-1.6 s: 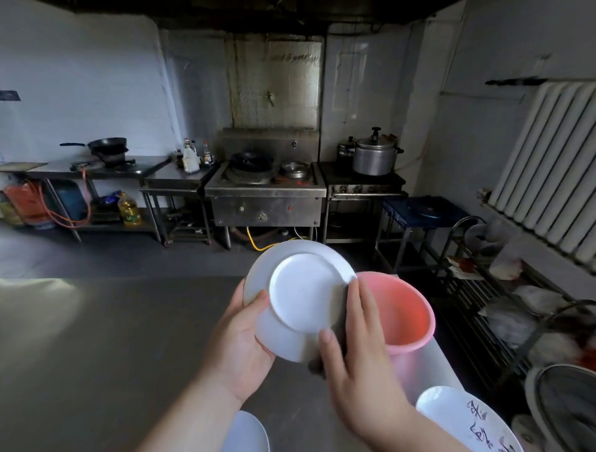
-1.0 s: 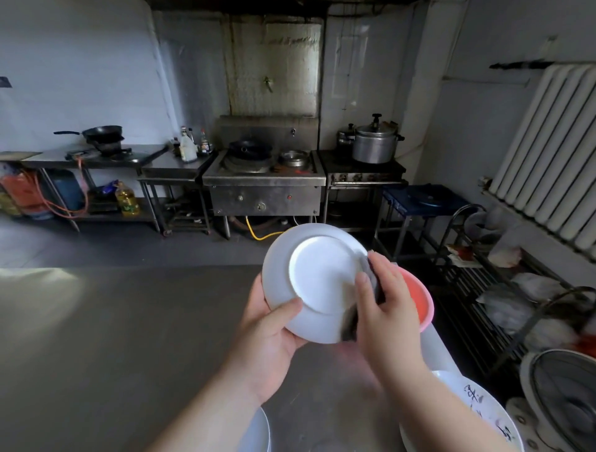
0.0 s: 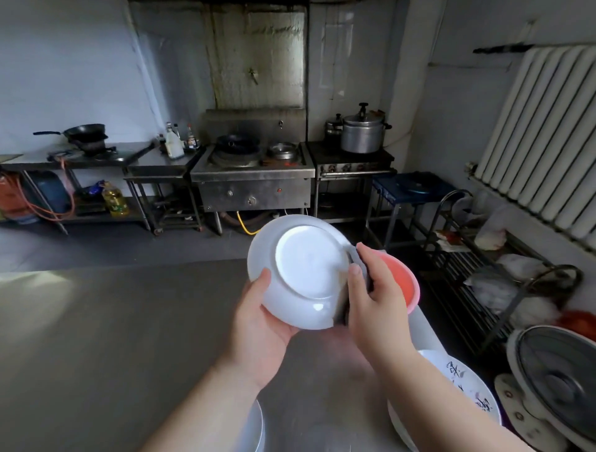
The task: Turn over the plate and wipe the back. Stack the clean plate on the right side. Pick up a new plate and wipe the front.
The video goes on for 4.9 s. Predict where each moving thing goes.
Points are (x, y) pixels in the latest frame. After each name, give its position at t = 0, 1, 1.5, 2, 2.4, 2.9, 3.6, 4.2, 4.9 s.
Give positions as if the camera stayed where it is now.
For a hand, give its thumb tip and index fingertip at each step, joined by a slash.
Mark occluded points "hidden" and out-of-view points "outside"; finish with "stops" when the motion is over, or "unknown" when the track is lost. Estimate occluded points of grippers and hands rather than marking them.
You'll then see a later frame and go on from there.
white plate with calligraphy: (304, 272) (381, 350) (455, 387) (472, 360) (463, 394) (447, 397) stops
white plate with calligraphy: (251, 432) (251, 432) (251, 432) (251, 432) (251, 432) (251, 432) (251, 432) (226, 431) (222, 424)
gray cleaning cloth: (355, 280) (424, 350) (546, 427) (531, 389) (508, 378) (483, 379) (454, 365) (295, 405) (263, 416)
left hand: (279, 271)/(287, 252) (361, 350)/(364, 329) (426, 365)/(427, 354) (420, 339)/(441, 353) (430, 393)/(427, 366) (413, 386)/(397, 376) (396, 377)/(373, 356) (200, 445)/(183, 436) (184, 445)/(181, 431)
right hand: (353, 267)/(356, 246) (421, 322)/(412, 315) (509, 369)/(528, 429) (537, 344)/(517, 380) (499, 389)/(487, 361) (485, 388)/(475, 378) (442, 367)/(440, 356) (285, 407)/(294, 404) (264, 416)/(266, 413)

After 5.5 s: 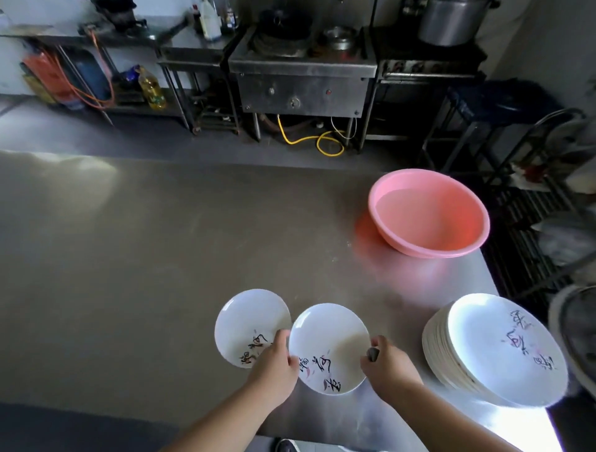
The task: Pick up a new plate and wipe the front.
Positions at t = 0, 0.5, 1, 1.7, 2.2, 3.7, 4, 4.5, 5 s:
white plate with calligraphy: (330, 349) (356, 364) (358, 363) (358, 361) (360, 363) (355, 358) (357, 371) (354, 365) (355, 388)
gray cleaning cloth: (372, 354) (402, 374) (365, 346) (346, 364) (358, 356) (383, 341) (389, 367) (389, 372) (389, 379)
left hand: (290, 357)/(294, 340) (321, 372)/(320, 353) (333, 388)/(321, 348) (330, 390)/(319, 347) (330, 391)/(320, 348) (333, 389)/(318, 351) (343, 410)/(324, 393) (334, 409)/(333, 404) (348, 424)/(339, 388)
right hand: (369, 357)/(370, 351) (396, 375)/(401, 372) (354, 374)/(353, 342) (346, 413)/(344, 372) (353, 404)/(352, 358) (368, 378)/(378, 341) (368, 401)/(379, 363) (368, 406)/(377, 368) (377, 418)/(378, 374)

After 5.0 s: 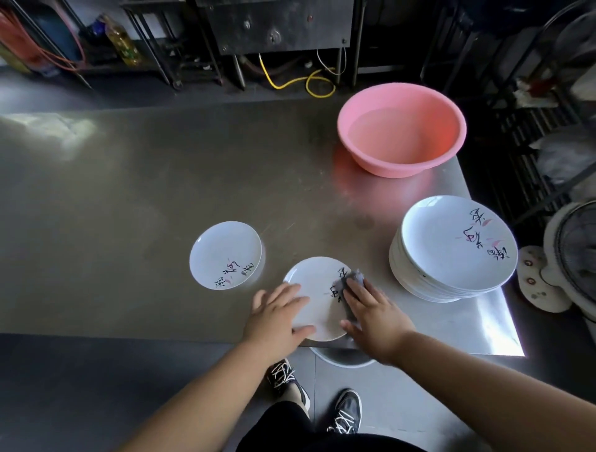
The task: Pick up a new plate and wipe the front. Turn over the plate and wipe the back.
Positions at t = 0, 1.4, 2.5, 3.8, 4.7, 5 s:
white plate with calligraphy: (321, 298) (322, 285) (324, 283) (316, 228) (323, 133) (314, 138)
gray cleaning cloth: (353, 287) (354, 288) (352, 271) (353, 257) (294, 73) (313, 64)
left hand: (313, 327)/(308, 300) (312, 328)/(312, 308) (311, 323)/(309, 300) (268, 209)/(276, 218) (275, 126)/(282, 95) (266, 133)/(273, 99)
right hand: (339, 320)/(344, 286) (336, 321)/(346, 288) (346, 301)/(351, 276) (364, 209)/(359, 222) (270, 157)/(293, 79) (268, 159)/(312, 66)

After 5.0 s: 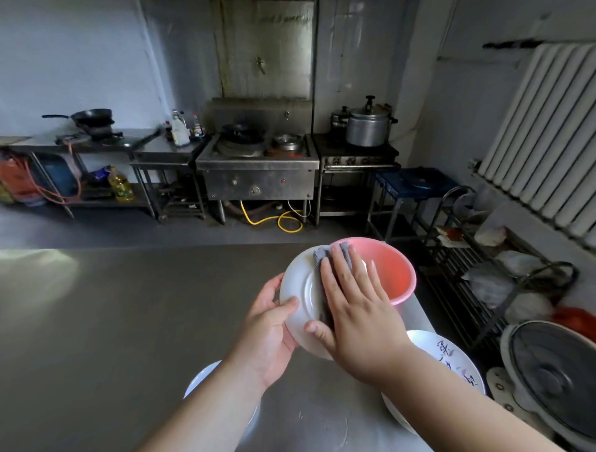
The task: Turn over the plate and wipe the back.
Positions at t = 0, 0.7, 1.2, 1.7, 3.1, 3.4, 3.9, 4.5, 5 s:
white plate with calligraphy: (330, 301) (313, 288) (312, 295) (306, 293) (317, 284) (305, 281) (319, 273) (318, 284) (357, 310)
gray cleaning cloth: (331, 261) (323, 281) (325, 277) (337, 276) (357, 266) (332, 305) (348, 285) (347, 290) (405, 302)
left hand: (299, 299)/(298, 273) (279, 291)/(277, 264) (273, 293)/(274, 266) (264, 287)/(269, 259) (277, 260)/(290, 246) (272, 272)/(282, 255) (295, 281)/(294, 257) (303, 291)/(300, 269) (347, 312)/(347, 286)
right hand: (305, 319)/(328, 259) (296, 327)/(320, 271) (322, 277)/(325, 239) (339, 280)/(326, 236) (355, 259)/(345, 232) (326, 303)/(346, 264) (348, 280)/(361, 254) (343, 285)/(362, 262) (397, 293)/(404, 277)

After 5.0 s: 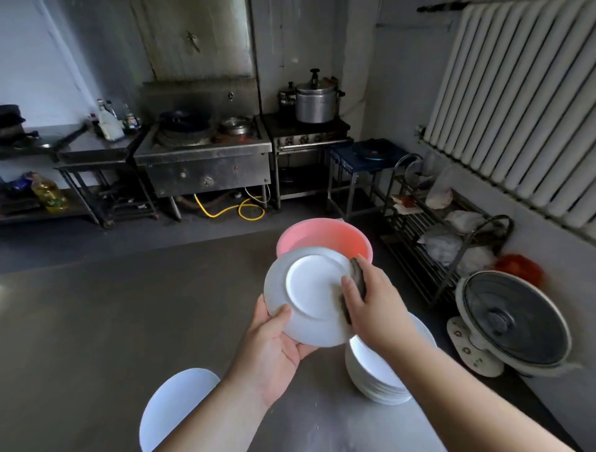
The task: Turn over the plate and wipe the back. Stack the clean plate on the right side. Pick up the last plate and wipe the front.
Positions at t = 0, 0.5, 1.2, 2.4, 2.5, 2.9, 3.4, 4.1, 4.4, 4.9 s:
white plate with calligraphy: (314, 296) (390, 324) (392, 343) (396, 341) stops
white plate with calligraphy: (177, 408) (177, 408) (177, 408) (190, 409) (188, 410) (185, 409) (260, 412) (288, 418) stops
gray cleaning cloth: (355, 284) (459, 339) (442, 330) (271, 365) (255, 377) (232, 389) (307, 393) (295, 397) (287, 386) (286, 402)
left hand: (295, 306)/(293, 278) (360, 310)/(366, 293) (361, 338)/(354, 329) (174, 410)/(162, 401) (160, 421)/(144, 406) (157, 432)/(159, 409) (235, 438)/(239, 409) outside/(250, 413) stops
right hand: (345, 277)/(352, 258) (438, 299)/(456, 346) (443, 342)/(429, 329) (265, 370)/(281, 370) (249, 382)/(262, 383) (223, 396)/(231, 395) (298, 398)/(309, 402) (295, 409)/(292, 376) (285, 431)/(281, 391) outside/(283, 412)

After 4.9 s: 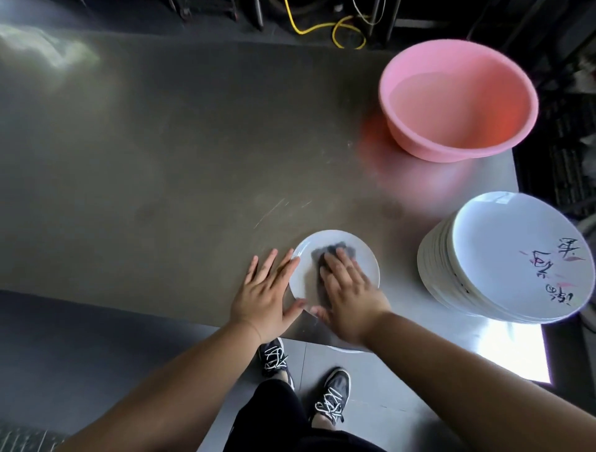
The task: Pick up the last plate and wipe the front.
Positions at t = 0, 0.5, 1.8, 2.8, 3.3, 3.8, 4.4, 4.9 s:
white plate with calligraphy: (333, 274) (333, 275) (330, 274) (335, 290) (350, 299) (352, 300) (357, 295) (352, 285)
gray cleaning cloth: (333, 261) (346, 262) (361, 248) (372, 285) (382, 286) (381, 299) (384, 293) (380, 283)
left hand: (301, 298)/(293, 258) (300, 298)/(293, 258) (299, 295)/(291, 257) (321, 328)/(311, 318) (320, 321)/(320, 291) (341, 334)/(329, 314) (342, 328)/(339, 319) (346, 316)/(332, 296)
right hand: (312, 306)/(327, 268) (324, 304)/(336, 256) (343, 283)/(355, 247) (340, 328)/(359, 286) (349, 324)/(369, 284) (348, 339)/(368, 299) (351, 326)/(368, 292) (363, 319)/(367, 286)

